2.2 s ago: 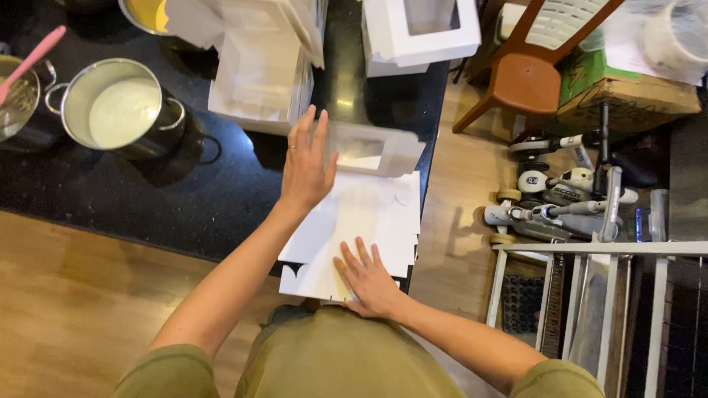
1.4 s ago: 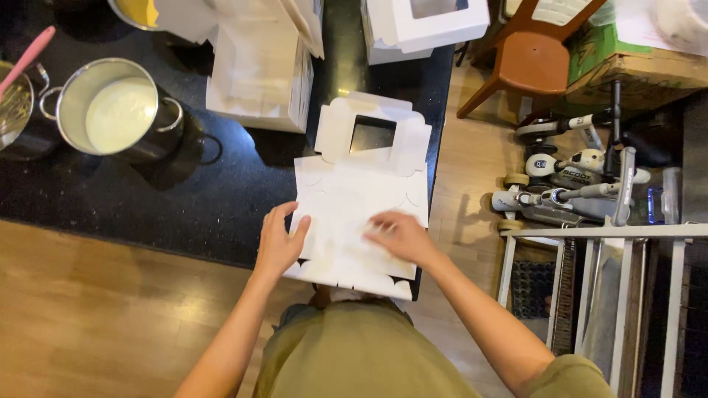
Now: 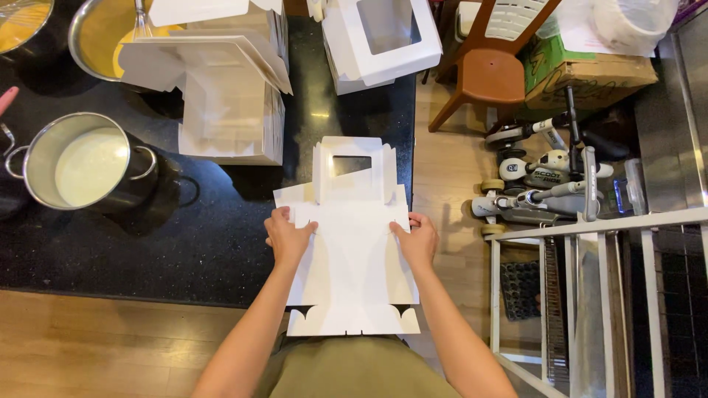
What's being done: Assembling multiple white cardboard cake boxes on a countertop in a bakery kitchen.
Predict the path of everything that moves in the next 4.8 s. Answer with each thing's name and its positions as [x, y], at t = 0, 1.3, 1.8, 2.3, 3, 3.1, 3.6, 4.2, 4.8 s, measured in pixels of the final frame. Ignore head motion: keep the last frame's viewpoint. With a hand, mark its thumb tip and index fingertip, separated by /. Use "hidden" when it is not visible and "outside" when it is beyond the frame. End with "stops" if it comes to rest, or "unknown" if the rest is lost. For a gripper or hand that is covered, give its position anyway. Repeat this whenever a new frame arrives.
white cardboard cake box with window: [353, 238] [350, 230] [346, 212] [338, 202] [341, 202] [340, 201] [340, 202] [343, 204] [334, 193]
left hand: [314, 225]/[287, 208] [304, 274]/[279, 264] [302, 251]/[288, 231] [339, 258]/[318, 225] [310, 289]/[306, 271] [321, 295]/[319, 272] [291, 292]/[264, 276] [379, 235]/[373, 232] [378, 229]/[380, 236]
right hand: [392, 226]/[410, 218] [405, 261]/[419, 253] [385, 245]/[401, 221] [346, 260]/[358, 219] [381, 283]/[383, 268] [372, 291]/[371, 270] [388, 283]/[393, 272] [397, 276]/[391, 271] [386, 245]/[385, 244]

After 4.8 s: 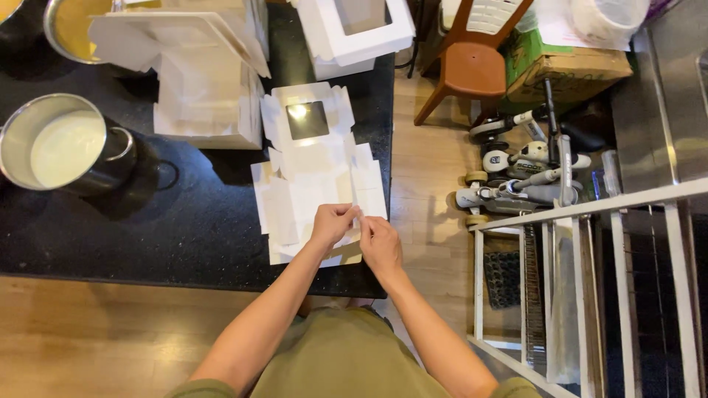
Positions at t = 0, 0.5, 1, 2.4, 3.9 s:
white cardboard cake box with window: [314, 171] [311, 168] [319, 171] [315, 177] [325, 193]
left hand: [358, 208]/[360, 216] [310, 224]/[304, 216] [286, 247]/[281, 234] [356, 193]/[343, 194] [353, 194]/[354, 203]
right hand: [363, 220]/[363, 221] [326, 206]/[336, 188] [293, 217]/[299, 220] [350, 140]/[359, 139] [364, 201]/[366, 200]

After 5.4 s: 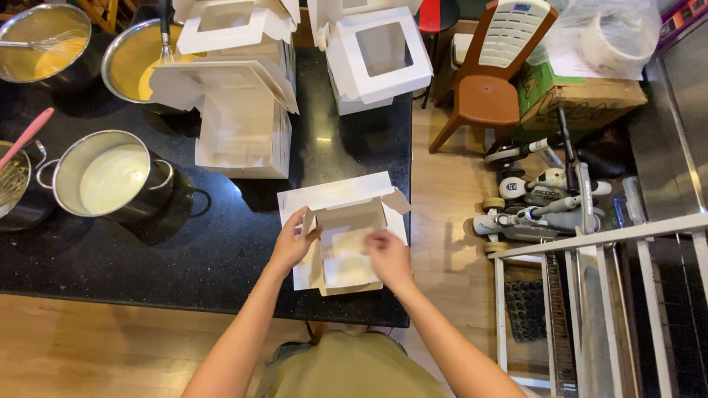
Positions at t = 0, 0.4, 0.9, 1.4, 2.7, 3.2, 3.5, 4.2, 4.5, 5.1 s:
white cardboard cake box with window: [351, 241] [355, 235] [350, 246] [233, 164] [230, 116] stops
white cardboard cake box with window: hidden hidden hidden [342, 253] [349, 258] [367, 241] [366, 242] [350, 253] [350, 279] [351, 274]
left hand: [321, 232]/[308, 208] [323, 211]/[320, 206] [319, 228]/[320, 243] [184, 158]/[197, 163] [252, 232]/[244, 230] [324, 245]/[304, 229] [367, 304]/[368, 253] [361, 163]/[364, 156] [365, 182]/[368, 176] [353, 182]/[352, 183]
right hand: [366, 241]/[368, 237] [379, 208]/[377, 204] [373, 227]/[383, 242] [285, 223]/[300, 178] [380, 236]/[403, 220] [415, 249]/[429, 235] [420, 242]/[424, 230] [407, 279]/[421, 265] [380, 193]/[387, 169] [378, 186]/[379, 182]

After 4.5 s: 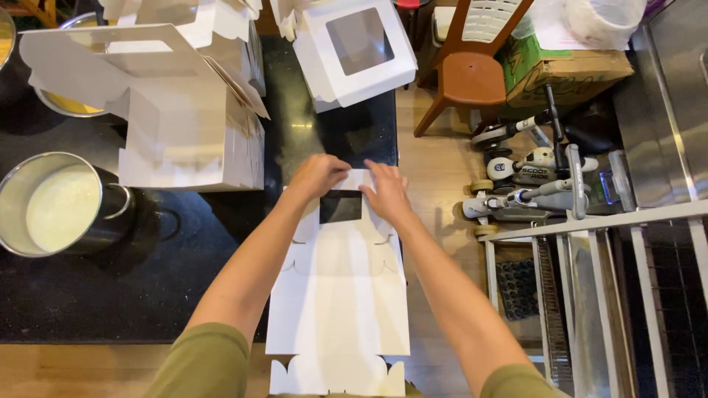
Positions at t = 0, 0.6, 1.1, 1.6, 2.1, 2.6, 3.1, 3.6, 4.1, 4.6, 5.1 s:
white cardboard cake box with window: [338, 282] [339, 275] [341, 275] [342, 266] [351, 272] [352, 266] [352, 265] [345, 220] [348, 230] [360, 243] [353, 237]
left hand: [345, 176]/[348, 169] [333, 176]/[332, 177] [336, 192]/[343, 176] [326, 168]/[331, 160] [340, 273]/[347, 264] [340, 197]/[344, 190] [344, 203]/[344, 180] [291, 233]/[281, 217] [304, 183]/[282, 172] [342, 183]/[329, 164] [313, 224]/[288, 212]
right hand: [363, 186]/[368, 159] [360, 178]/[361, 174] [364, 195]/[359, 180] [342, 273]/[347, 239] [347, 250]/[344, 220] [365, 356]/[348, 279] [368, 342]/[347, 307] [359, 278]/[355, 267] [389, 170]/[405, 159] [371, 181]/[381, 163] [394, 219]/[416, 206]

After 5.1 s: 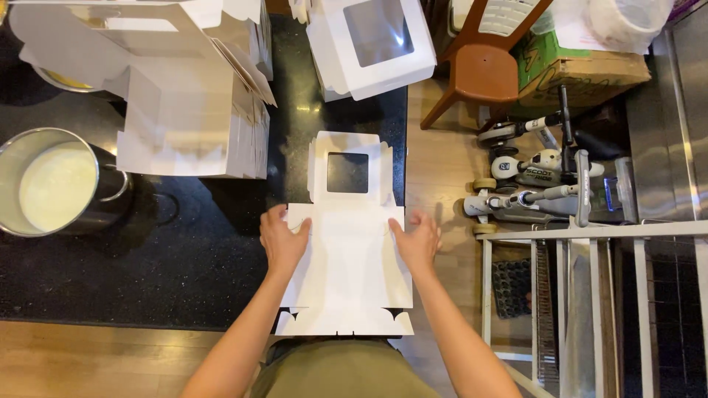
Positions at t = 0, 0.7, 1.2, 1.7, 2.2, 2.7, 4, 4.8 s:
white cardboard cake box with window: [348, 238] [344, 232] [344, 244] [341, 223] [333, 214] [341, 211] [325, 216] [329, 206]
left hand: [308, 222]/[284, 208] [337, 239]/[323, 210] [302, 292]/[270, 280] [302, 272]/[300, 246] [327, 275]/[312, 246] [297, 301]/[290, 303] [372, 242]/[361, 226] [364, 240]/[365, 246]
right hand: [391, 222]/[414, 211] [353, 240]/[363, 212] [395, 276]/[407, 273] [374, 270]/[384, 239] [335, 276]/[348, 236] [382, 298]/[384, 297] [369, 305]/[370, 289] [368, 271]/[368, 261]

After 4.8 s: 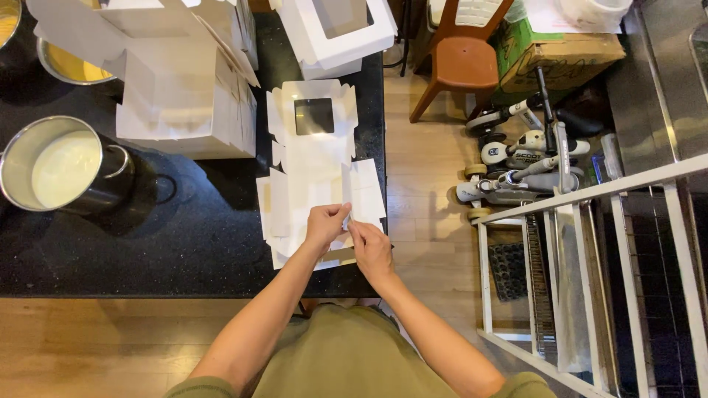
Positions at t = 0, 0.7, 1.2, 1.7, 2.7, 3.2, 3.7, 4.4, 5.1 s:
white cardboard cake box with window: [313, 171] [305, 162] [310, 166] [306, 167] [315, 173] [313, 179] [315, 204] [316, 182] [319, 203]
left hand: [349, 204]/[351, 212] [296, 222]/[279, 210] [278, 243]/[277, 226] [284, 229]/[282, 217] [339, 188]/[339, 195] [342, 190]/[343, 200] [331, 198]/[337, 192] [272, 175]/[272, 184] [282, 205]/[285, 199]
right hand: [351, 227]/[352, 220] [309, 191]/[323, 178] [296, 208]/[298, 212] [290, 210]/[293, 216] [353, 155]/[358, 155] [348, 185]/[352, 185] [350, 204]/[352, 205] [286, 203]/[286, 197] [283, 206]/[286, 196]

